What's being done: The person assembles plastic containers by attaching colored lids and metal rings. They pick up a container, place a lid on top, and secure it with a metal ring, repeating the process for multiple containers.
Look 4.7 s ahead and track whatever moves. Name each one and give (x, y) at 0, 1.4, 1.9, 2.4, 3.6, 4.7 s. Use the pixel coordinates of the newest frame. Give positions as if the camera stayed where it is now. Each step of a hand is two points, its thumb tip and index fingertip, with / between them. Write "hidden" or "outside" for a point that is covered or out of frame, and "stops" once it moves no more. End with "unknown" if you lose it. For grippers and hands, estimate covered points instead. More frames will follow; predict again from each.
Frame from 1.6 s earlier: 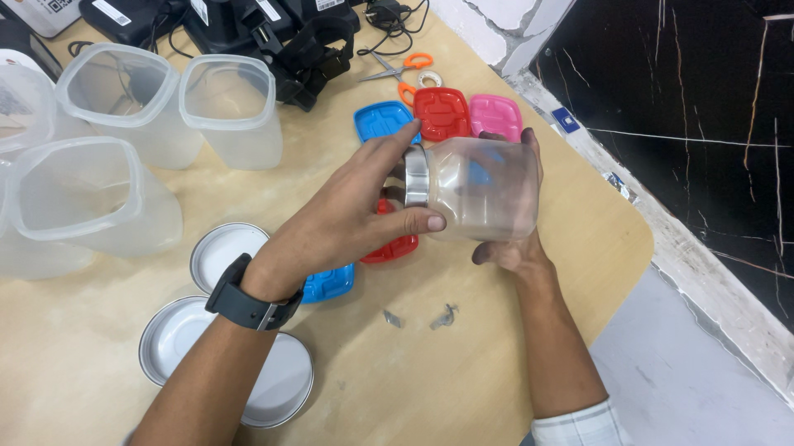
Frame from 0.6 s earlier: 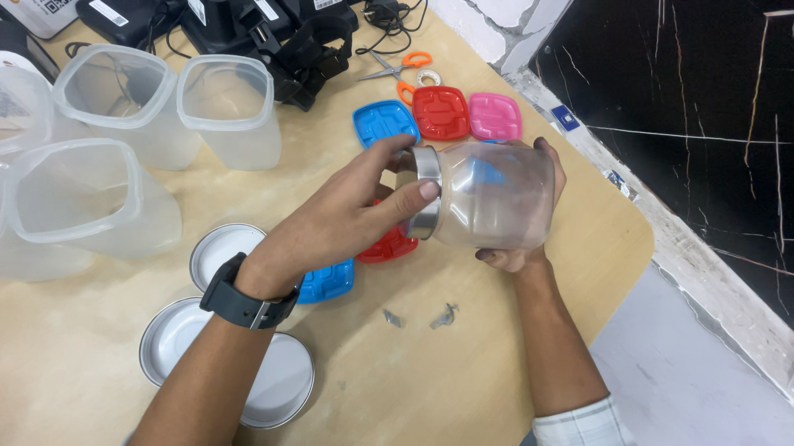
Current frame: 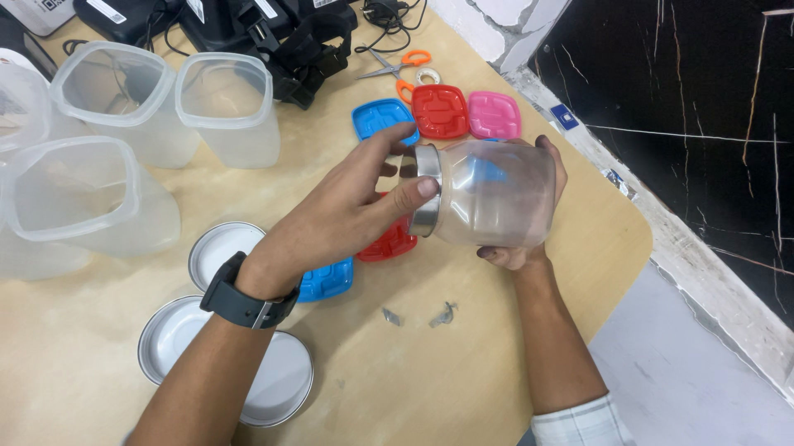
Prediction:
left hand: (433, 186)/(416, 126) (429, 190)/(415, 123) (426, 179)/(414, 122) (422, 184)/(416, 119) (415, 162)/(408, 132) (432, 183)/(419, 129)

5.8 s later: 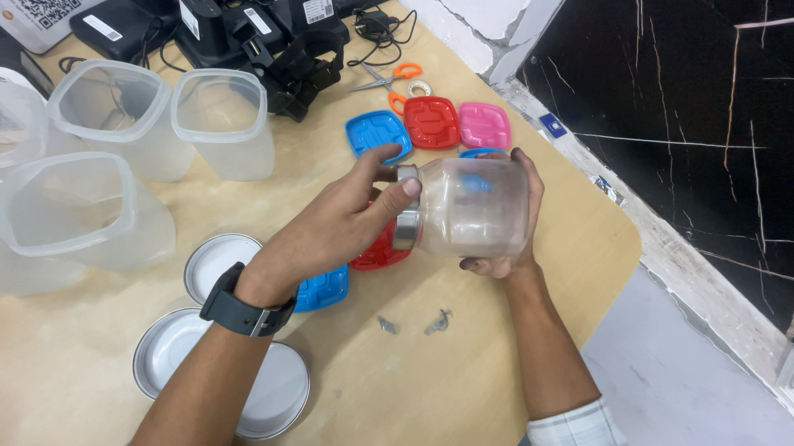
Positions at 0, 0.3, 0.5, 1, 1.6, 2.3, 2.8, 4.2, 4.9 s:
left hand: (412, 184)/(397, 150) (415, 188)/(398, 152) (425, 204)/(410, 143) (413, 186)/(394, 144) (416, 184)/(399, 139) (415, 188)/(401, 142) (417, 193)/(404, 145) (418, 182)/(409, 143) (417, 179)/(410, 144)
right hand: (454, 269)/(520, 153) (452, 275)/(522, 149) (464, 271)/(528, 146) (465, 271)/(524, 154) (462, 271)/(524, 151) (461, 270)/(526, 142) (460, 273)/(525, 147) (465, 271)/(526, 150) (471, 268)/(526, 153)

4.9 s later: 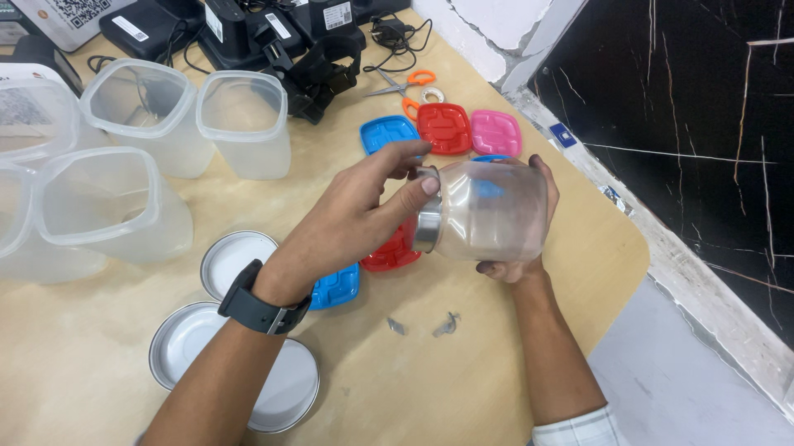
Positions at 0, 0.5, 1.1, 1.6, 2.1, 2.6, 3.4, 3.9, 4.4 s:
left hand: (432, 183)/(425, 148) (426, 171)/(423, 138) (430, 186)/(422, 154) (437, 192)/(421, 146) (442, 203)/(423, 155) (443, 202)/(432, 156) (445, 199)/(444, 157) (445, 207)/(435, 150) (455, 215)/(441, 142)
right hand: (482, 272)/(538, 159) (471, 278)/(531, 158) (475, 276)/(535, 158) (479, 274)/(540, 157) (478, 276)/(538, 159) (478, 272)/(542, 163) (477, 271)/(548, 169) stops

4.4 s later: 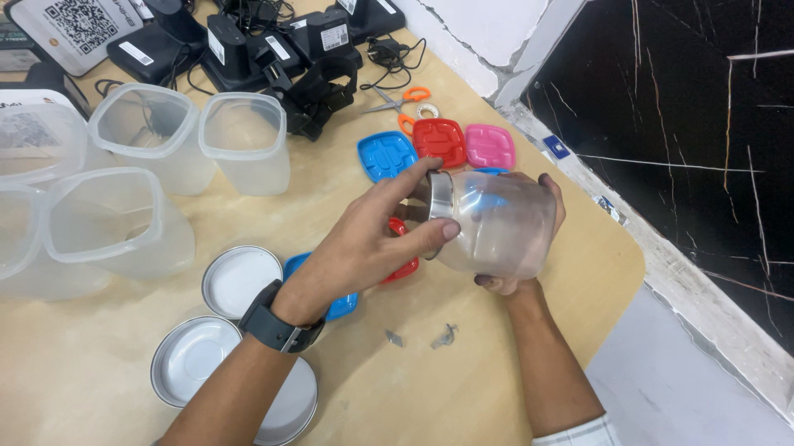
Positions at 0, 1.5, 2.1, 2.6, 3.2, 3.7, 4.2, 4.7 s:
clear round jar: (499, 223) (490, 217) (486, 214) (459, 230) (352, 258) (245, 314) outside outside
silver metal jar lid: (431, 213) (431, 220) (426, 223) (376, 270) (178, 388) outside hidden outside
left hand: (453, 231)/(439, 159) (453, 261)/(444, 158) (452, 259)/(416, 162) (417, 308)/(363, 195) (268, 401)/(182, 277) outside outside outside
right hand: (475, 287)/(548, 181) (483, 283)/(542, 174) (479, 280)/(532, 182) (458, 303)/(491, 193) (343, 355)/(348, 229) (226, 437)/(186, 308) outside outside

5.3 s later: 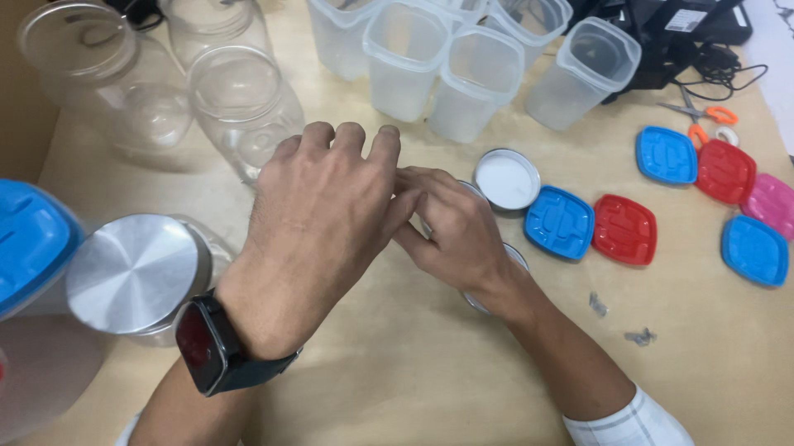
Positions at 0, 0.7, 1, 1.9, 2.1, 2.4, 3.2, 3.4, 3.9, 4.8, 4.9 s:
frosted square plastic container: (583, 73) (583, 73) (583, 73) (716, 202) (713, 209) (719, 212) (662, 162) (654, 151) (648, 136) (661, 146) (659, 146)
red plastic lid: (624, 229) (624, 229) (624, 229) (624, 229) (624, 229) (625, 237) (689, 112) (676, 98) (656, 97) (673, 108) (669, 108)
left hand: (411, 200)/(379, 150) (574, 166)/(564, 116) (601, 109)/(613, 63) (731, 200)/(755, 184) (663, 210)/(665, 180) (624, 192)/(621, 189) (720, 155)/(727, 92) (698, 161)/(732, 75) (674, 168)/(709, 47) (692, 178)/(753, 29) (690, 182)/(745, 31)
right hand: (390, 222)/(391, 193) (578, 171)/(591, 133) (661, 179)/(675, 150) (697, 233)/outside (695, 224)/outside (697, 222)/outside (633, 176)/(777, 118) (626, 163)/(772, 95) (615, 166)/(757, 66) (635, 168)/(774, 77) (634, 169)/(771, 79)

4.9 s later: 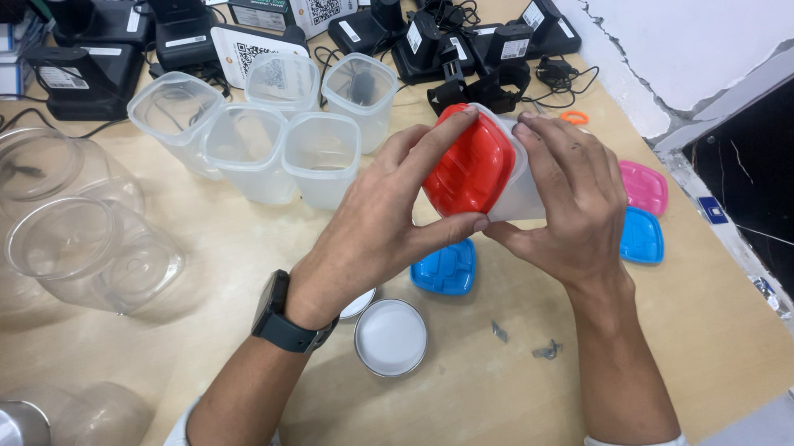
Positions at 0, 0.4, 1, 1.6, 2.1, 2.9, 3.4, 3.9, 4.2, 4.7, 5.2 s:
frosted square plastic container: (514, 171) (516, 176) (518, 185) (509, 206) (510, 211) (510, 198) (508, 179) (501, 184) (505, 215) (501, 221) (502, 222)
red plastic lid: (468, 162) (470, 166) (482, 161) (509, 143) (506, 143) (494, 145) (466, 150) (467, 149) (497, 151) stops
left hand: (486, 231)/(468, 108) (489, 232)/(471, 112) (488, 247)/(456, 115) (469, 215)/(476, 113) (461, 199)/(467, 124) (485, 214)/(461, 119) (472, 206)/(452, 104) (492, 218)/(474, 117) (484, 216)/(491, 128) (497, 222)/(493, 134) (493, 217)/(496, 140)
right hand: (468, 214)/(521, 130) (472, 217)/(513, 146) (465, 233)/(537, 131) (509, 221)/(563, 110) (514, 212)/(551, 107) (477, 215)/(557, 104) (482, 239)/(555, 103) (467, 231)/(529, 116) (504, 239)/(564, 95) (512, 217)/(546, 104) (508, 208)/(551, 102)

